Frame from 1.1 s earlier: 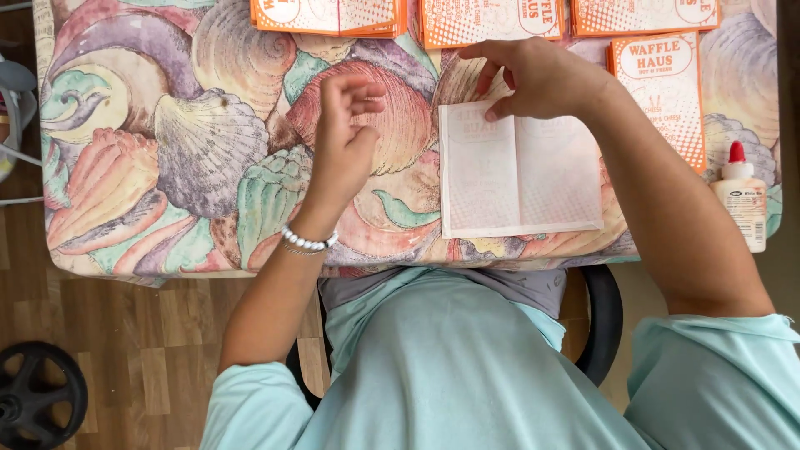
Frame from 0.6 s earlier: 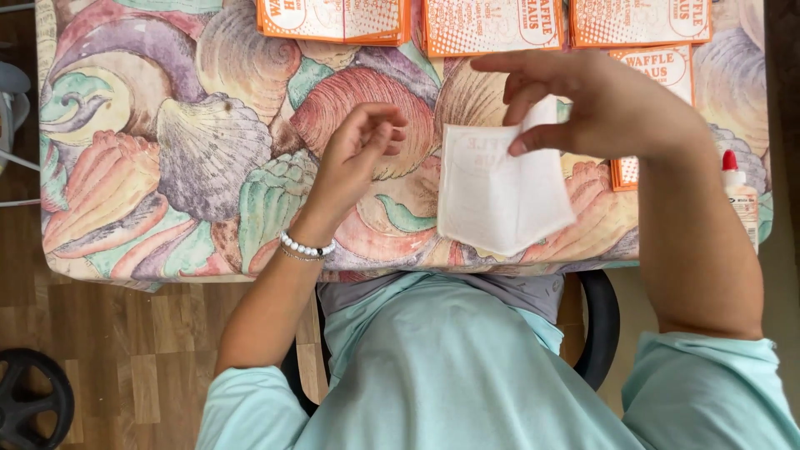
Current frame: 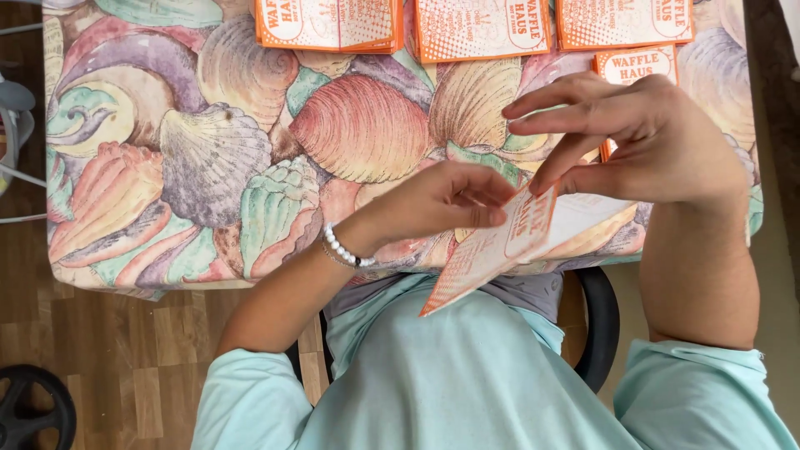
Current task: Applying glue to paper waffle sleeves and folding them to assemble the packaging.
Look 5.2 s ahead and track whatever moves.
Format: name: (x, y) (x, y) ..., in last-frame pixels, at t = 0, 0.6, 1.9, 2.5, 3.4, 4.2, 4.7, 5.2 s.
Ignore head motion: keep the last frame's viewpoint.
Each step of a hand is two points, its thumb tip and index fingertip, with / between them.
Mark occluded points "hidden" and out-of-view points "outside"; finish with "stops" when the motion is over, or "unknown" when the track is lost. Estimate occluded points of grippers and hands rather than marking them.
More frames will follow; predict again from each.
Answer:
orange and white paper waffle sleeve: (515, 238) (516, 201) (493, 215) (500, 220) (505, 233) (503, 231) (522, 252) (517, 238)
left hand: (503, 219)/(515, 202) (490, 186)/(483, 182) (484, 207)/(479, 208) (475, 216)/(470, 202) (471, 211)/(466, 207) (510, 214)/(502, 208) (429, 186)/(429, 192) (432, 187)/(456, 216)
right hand: (543, 177)/(516, 136) (518, 177)/(506, 109) (515, 207)/(560, 156) (574, 205)/(646, 148) (587, 201)/(687, 148) (515, 204)/(526, 210) (546, 207)/(564, 217) (541, 202)/(558, 211)

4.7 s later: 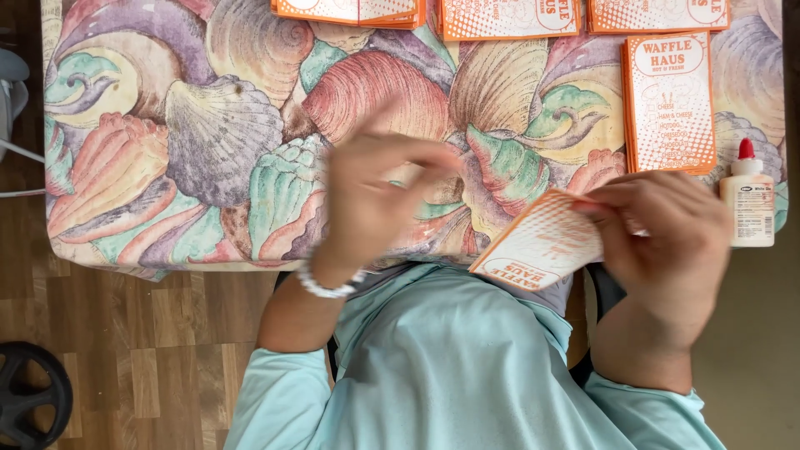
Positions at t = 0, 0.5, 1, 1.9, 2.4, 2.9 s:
orange and white paper waffle sleeve: (545, 239) (540, 224) (527, 220) (522, 222) (512, 210) (495, 269)
left hand: (457, 164)/(456, 170) (464, 164)/(482, 197) (497, 196)/(431, 213) (503, 187)/(492, 185) (470, 192)/(464, 184) (452, 265)/(480, 228)
right hand: (573, 192)/(591, 204) (568, 187)/(585, 197) (547, 189)/(557, 195) (585, 236)/(650, 131) (744, 138)/(720, 182) (492, 230)/(466, 132)

